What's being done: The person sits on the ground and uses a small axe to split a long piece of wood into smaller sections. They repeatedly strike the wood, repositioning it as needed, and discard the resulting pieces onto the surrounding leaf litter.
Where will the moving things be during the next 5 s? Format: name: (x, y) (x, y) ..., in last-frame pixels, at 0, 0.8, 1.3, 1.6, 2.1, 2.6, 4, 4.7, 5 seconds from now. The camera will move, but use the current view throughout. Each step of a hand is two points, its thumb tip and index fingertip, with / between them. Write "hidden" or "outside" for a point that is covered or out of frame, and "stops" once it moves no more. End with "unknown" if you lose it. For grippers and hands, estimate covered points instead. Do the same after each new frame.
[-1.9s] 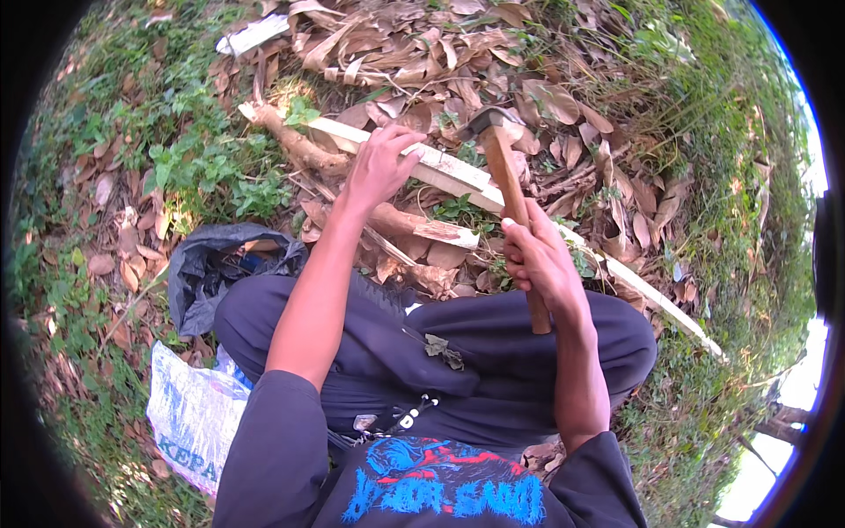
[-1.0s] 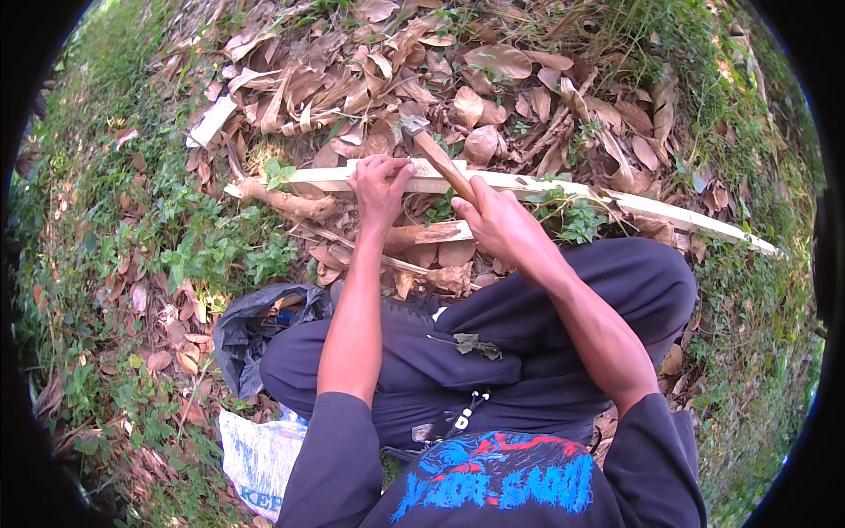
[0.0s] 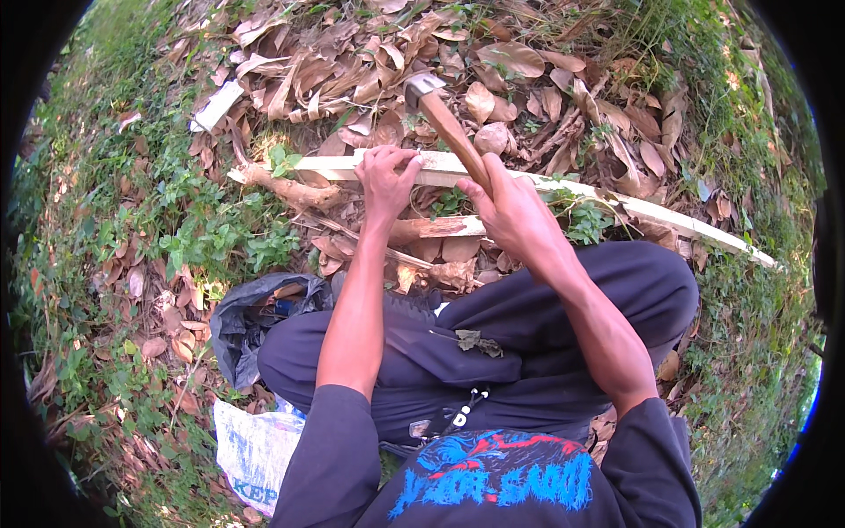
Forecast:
claw hammer with wooden handle: (454, 136) (471, 121) (456, 148) (470, 115) (453, 158) (479, 107) (453, 153) (480, 109) (453, 160)
left hand: (421, 160)/(415, 157) (400, 163)/(405, 148) stops
right hand: (464, 183)/(484, 178) (479, 166)/(499, 166) (467, 189)/(489, 186) (480, 161)/(504, 165) (466, 193)/(485, 187) (481, 164)/(503, 157) (465, 198)/(483, 194) (481, 168)/(497, 157) (466, 199)/(487, 198)

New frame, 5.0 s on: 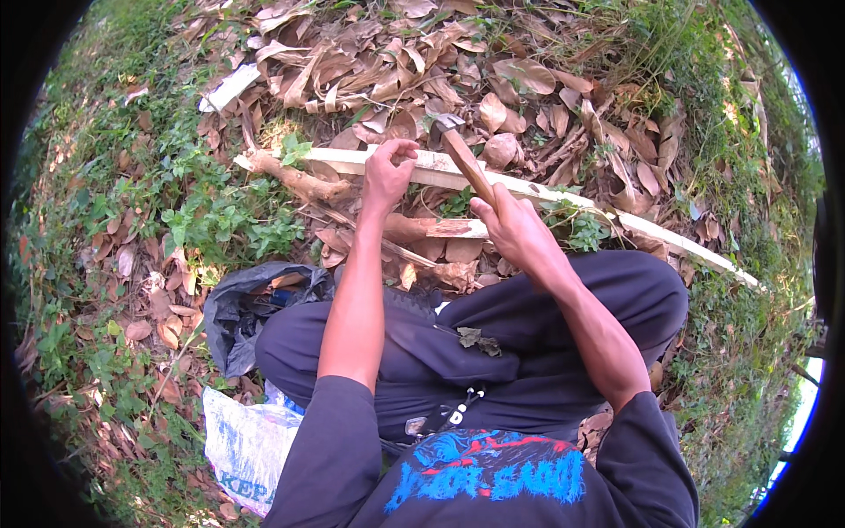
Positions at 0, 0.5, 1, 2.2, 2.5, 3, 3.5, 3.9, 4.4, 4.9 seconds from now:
claw hammer with wooden handle: (467, 164) (516, 116) (452, 175) (503, 107) (505, 111) (477, 134) (479, 140) (478, 131) stops
right hand: (477, 201)/(495, 203) (513, 171)/(521, 170) (463, 214)/(482, 213) (503, 164)/(517, 165) (503, 163)/(515, 163) (486, 181)/(507, 187) (486, 187)/(498, 177) (491, 175)/(505, 173) (492, 185)/(505, 181) (496, 183)/(508, 180)

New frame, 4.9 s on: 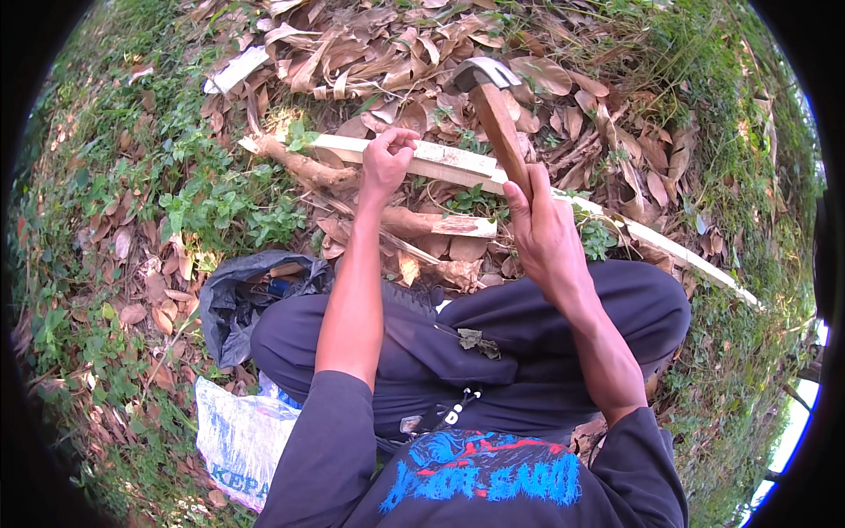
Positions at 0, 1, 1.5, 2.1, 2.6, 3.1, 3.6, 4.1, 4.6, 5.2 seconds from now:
claw hammer with wooden handle: (499, 129) (507, 133) (498, 137) (510, 123) (478, 160) (485, 155) (514, 129) (467, 168) (528, 113) (507, 128)
right hand: (509, 185)/(520, 182) (509, 186)/(522, 191) (496, 183)/(521, 126) (508, 176)/(523, 115) (487, 202)/(484, 150) (491, 198)/(499, 142) (514, 179)/(527, 187) (478, 200)/(493, 200) (520, 169)/(529, 173) (509, 176)/(522, 184)

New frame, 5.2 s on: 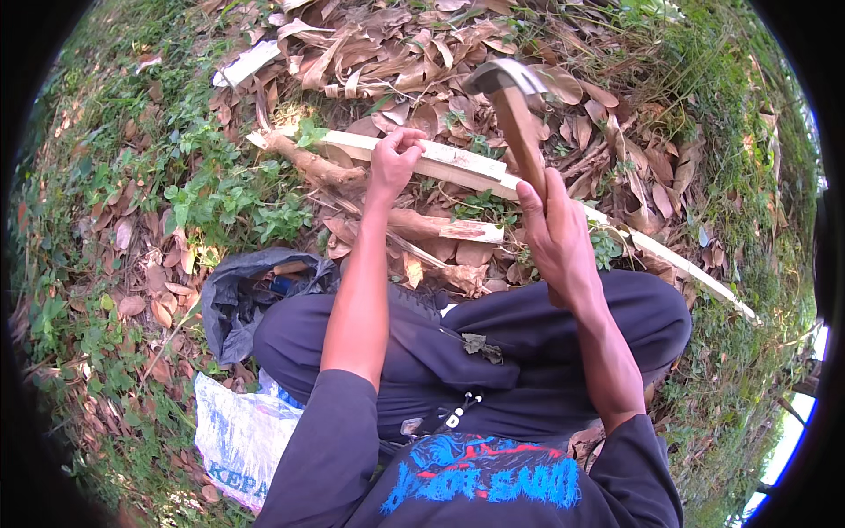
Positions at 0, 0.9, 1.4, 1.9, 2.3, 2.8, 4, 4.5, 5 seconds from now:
claw hammer with wooden handle: (522, 135) (525, 124) (513, 120) (539, 108) (498, 141) (480, 160) (491, 180) stops
right hand: (523, 183)/(533, 191) (515, 179)/(527, 183) (513, 171)/(528, 177) (530, 150)/(542, 164) (504, 181)/(523, 187) (490, 202)/(511, 206) (497, 208)/(514, 217) stops

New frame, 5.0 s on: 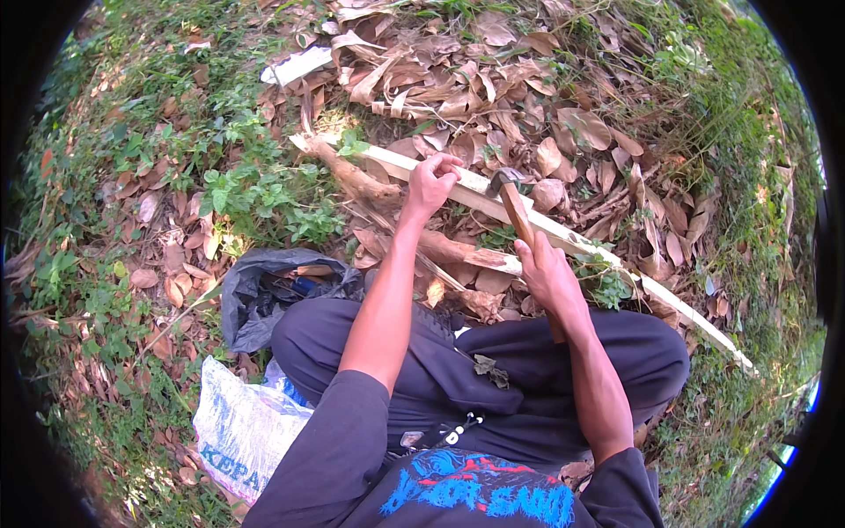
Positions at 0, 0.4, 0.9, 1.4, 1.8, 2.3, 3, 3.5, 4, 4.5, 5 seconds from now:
claw hammer with wooden handle: (516, 214) (522, 208) (524, 206) (519, 211) (520, 212) (518, 211) (525, 184) (536, 190) (536, 197) (528, 202) (520, 210)
left hand: (451, 175)/(459, 165) (450, 176)/(458, 167) (449, 175)/(458, 166) (449, 174)/(456, 165) (461, 182)/(465, 164) (480, 206)/(478, 175) (473, 204)/(475, 170) (458, 187)/(459, 167) (433, 167)/(445, 160) (426, 167)/(437, 155) (427, 167)/(437, 155)
right hand: (519, 242)/(534, 253) (526, 238)/(540, 249) (525, 233)/(537, 242) (521, 237)/(532, 242) (521, 238)/(532, 242) (520, 238)/(532, 245) (523, 222)/(536, 230) (531, 225)/(547, 236) (532, 230)/(547, 238) (525, 235)/(541, 243) (522, 242)/(536, 248)

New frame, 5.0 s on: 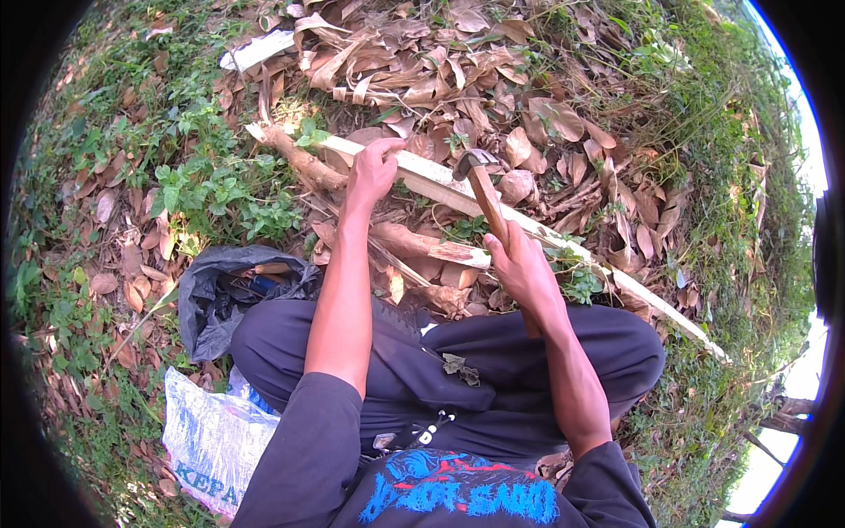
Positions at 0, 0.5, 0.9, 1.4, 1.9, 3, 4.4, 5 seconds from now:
claw hammer with wooden handle: (488, 202) (508, 175) (503, 184) (485, 196) (542, 165) (478, 201) (504, 176) (560, 163)
right hand: (490, 235)/(504, 242) (500, 216)/(513, 226) (503, 219)/(517, 228) (493, 227)/(507, 234) (519, 211)/(528, 216) (481, 232)/(498, 240) (502, 208)/(513, 219) (541, 202)/(546, 219)

